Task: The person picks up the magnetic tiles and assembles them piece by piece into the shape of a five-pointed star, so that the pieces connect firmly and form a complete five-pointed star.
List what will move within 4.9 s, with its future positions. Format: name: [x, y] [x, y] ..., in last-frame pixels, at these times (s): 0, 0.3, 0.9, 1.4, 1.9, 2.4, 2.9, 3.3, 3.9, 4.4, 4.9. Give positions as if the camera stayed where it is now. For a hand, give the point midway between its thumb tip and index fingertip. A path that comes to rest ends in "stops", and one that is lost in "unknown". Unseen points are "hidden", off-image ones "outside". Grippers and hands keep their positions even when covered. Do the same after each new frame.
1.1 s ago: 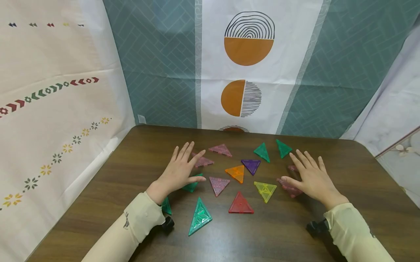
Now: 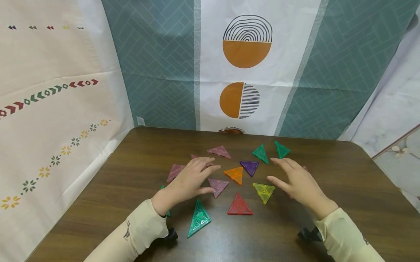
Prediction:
lilac triangular tile: [219, 186] [219, 186] [219, 186] [220, 189] [223, 193] [226, 196] stops
yellow triangular tile: [264, 191] [264, 191] [264, 191] [264, 191] [264, 191] [264, 191] [263, 191] [263, 190] [262, 192] [257, 193] [251, 195]
left hand: [215, 180] [219, 186] [218, 190] [218, 194] [220, 200] [224, 204] stops
right hand: [268, 168] [259, 175] [240, 195] [234, 205] [235, 204] [233, 205] [243, 196] [257, 192] [259, 195] [253, 198] [248, 201]

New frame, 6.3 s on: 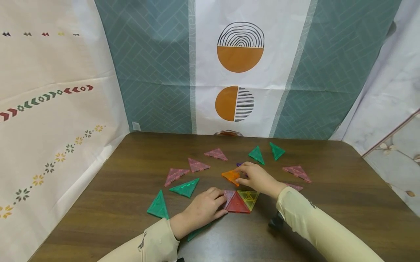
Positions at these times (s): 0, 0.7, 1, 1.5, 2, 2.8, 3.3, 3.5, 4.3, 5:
orange triangular tile: [232, 176] [228, 177] [225, 180] [224, 183] [225, 185] [228, 181] stops
dark purple triangular tile: [239, 164] [239, 164] [239, 164] [239, 164] [239, 164] [239, 164] [246, 168] [246, 167] [246, 168] [247, 176]
right hand: [234, 177] [227, 179] [224, 181] [223, 183] [222, 185] [232, 166] [242, 164] [244, 166] [244, 169] [245, 177]

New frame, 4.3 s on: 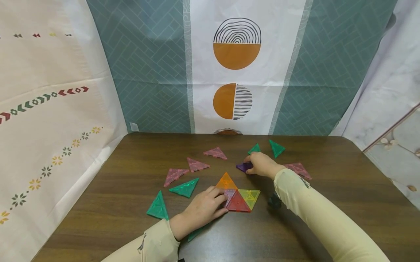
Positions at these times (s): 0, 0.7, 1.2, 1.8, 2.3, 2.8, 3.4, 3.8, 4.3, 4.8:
dark purple triangular tile: [245, 167] [246, 175] [247, 182] [246, 182] [246, 179] stops
left hand: [226, 206] [226, 205] [227, 204] [227, 203] [227, 202] [231, 180] [264, 173] [285, 185] [290, 190] [285, 189]
right hand: [243, 168] [244, 176] [245, 182] [242, 182] [242, 178] [254, 163] [278, 160] [292, 164] [295, 168] [294, 169]

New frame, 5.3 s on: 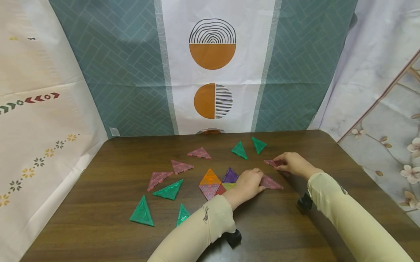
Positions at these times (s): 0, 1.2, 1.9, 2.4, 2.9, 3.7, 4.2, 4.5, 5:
pink triangular tile: [270, 183] [263, 182] [261, 183] stops
pink triangular tile: [274, 164] [266, 174] [266, 175] stops
green triangular tile: [259, 145] [259, 145] [259, 145] [259, 145] [259, 145] [256, 144] [254, 147] [252, 149] [250, 154]
left hand: [262, 184] [255, 180] [253, 181] [248, 169] [242, 152] [244, 152] [244, 158] [243, 160] [241, 165]
right hand: [274, 165] [268, 175] [267, 178] [265, 165] [263, 149] [256, 150] [254, 152] [253, 156] [250, 161]

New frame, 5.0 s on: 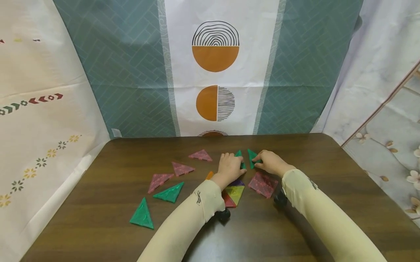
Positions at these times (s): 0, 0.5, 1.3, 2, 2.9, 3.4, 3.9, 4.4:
green triangular tile: [240, 158] [240, 160] [242, 167] stops
left hand: [243, 167] [243, 171] [241, 169] [229, 163] [193, 160] [183, 166] [182, 171] [183, 172]
right hand: [252, 164] [251, 167] [247, 167] [236, 155] [212, 148] [205, 153] [200, 155] [198, 158]

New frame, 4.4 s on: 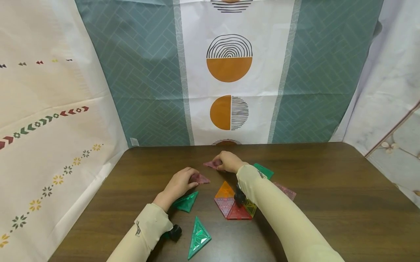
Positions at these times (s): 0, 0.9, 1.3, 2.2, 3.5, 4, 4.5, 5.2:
pink triangular tile: [200, 179] [207, 178] stops
green triangular tile: [157, 222] [157, 222] [157, 222] [157, 222] [157, 222] [158, 224] [161, 227] [171, 233]
left hand: [197, 180] [204, 180] [207, 179] [205, 175] [171, 215] [166, 225] [169, 228] [179, 235]
right hand: [212, 166] [217, 172] [216, 174] [215, 170] [202, 214] [199, 227] [198, 236] [199, 234]

